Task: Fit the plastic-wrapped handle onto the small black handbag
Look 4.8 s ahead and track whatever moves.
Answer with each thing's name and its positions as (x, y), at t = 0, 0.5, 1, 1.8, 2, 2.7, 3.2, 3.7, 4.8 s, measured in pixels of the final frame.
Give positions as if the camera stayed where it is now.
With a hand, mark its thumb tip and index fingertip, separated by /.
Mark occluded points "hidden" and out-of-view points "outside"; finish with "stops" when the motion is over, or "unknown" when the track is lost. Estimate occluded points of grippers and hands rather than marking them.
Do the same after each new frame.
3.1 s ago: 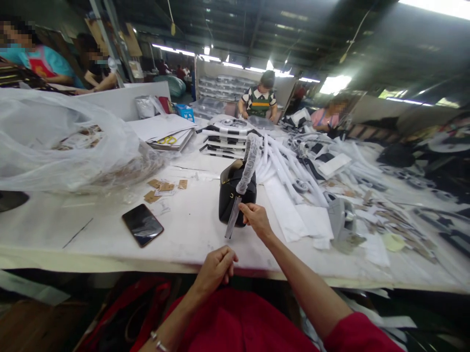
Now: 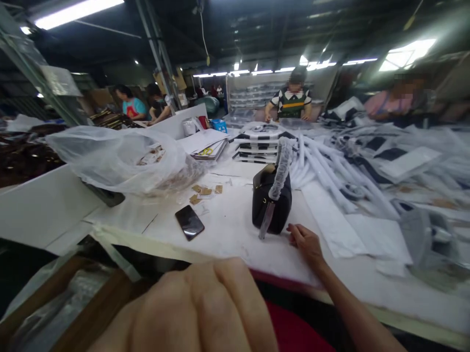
small black handbag with plastic-wrapped handle: (271, 200) (271, 200) (271, 200) (272, 201) (274, 207) (278, 209) (275, 209) stops
right hand: (287, 224)/(285, 231) (286, 225)/(285, 233) (283, 226)/(287, 221) (312, 206)/(306, 208) (318, 212)/(311, 210) (299, 235)/(311, 216) (297, 237)/(309, 216) (298, 237)/(309, 216) (294, 227)/(313, 203)

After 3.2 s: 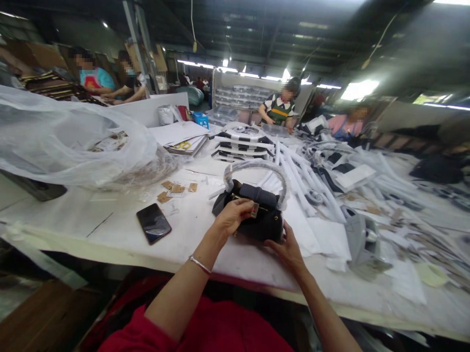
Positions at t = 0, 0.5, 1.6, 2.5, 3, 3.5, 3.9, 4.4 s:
left hand: (254, 200)/(251, 203) (258, 192)/(263, 202) (251, 215)/(254, 196) (243, 201)/(253, 187) (257, 212)/(263, 203) (275, 215)/(276, 215) (275, 217)/(276, 215) unknown
right hand: (268, 241)/(280, 220) (268, 241)/(280, 220) (266, 231)/(284, 208) (269, 223)/(276, 210) (280, 211)/(285, 199) (289, 208)/(284, 213) stops

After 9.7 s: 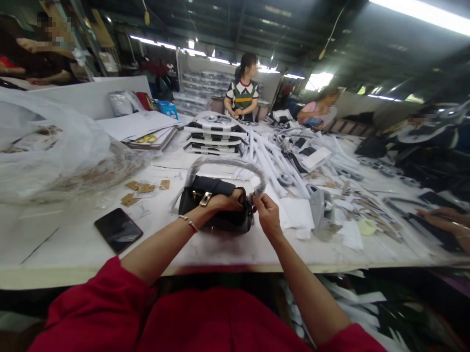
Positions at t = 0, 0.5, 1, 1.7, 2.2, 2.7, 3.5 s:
small black handbag with plastic-wrapped handle: (217, 205) (215, 206) (223, 204) (222, 215) (215, 214) (218, 216) (212, 212)
left hand: (241, 208)/(240, 203) (242, 206)/(243, 202) (214, 213)/(212, 204) (219, 209)/(221, 203) (209, 222)/(211, 216) (212, 243)/(215, 218) (203, 235)/(218, 214)
right hand: (254, 196)/(252, 202) (252, 197)/(251, 195) (239, 219)/(245, 195) (246, 206)/(249, 191) (217, 229)/(215, 210) (220, 250)/(214, 219) (233, 211)/(229, 207)

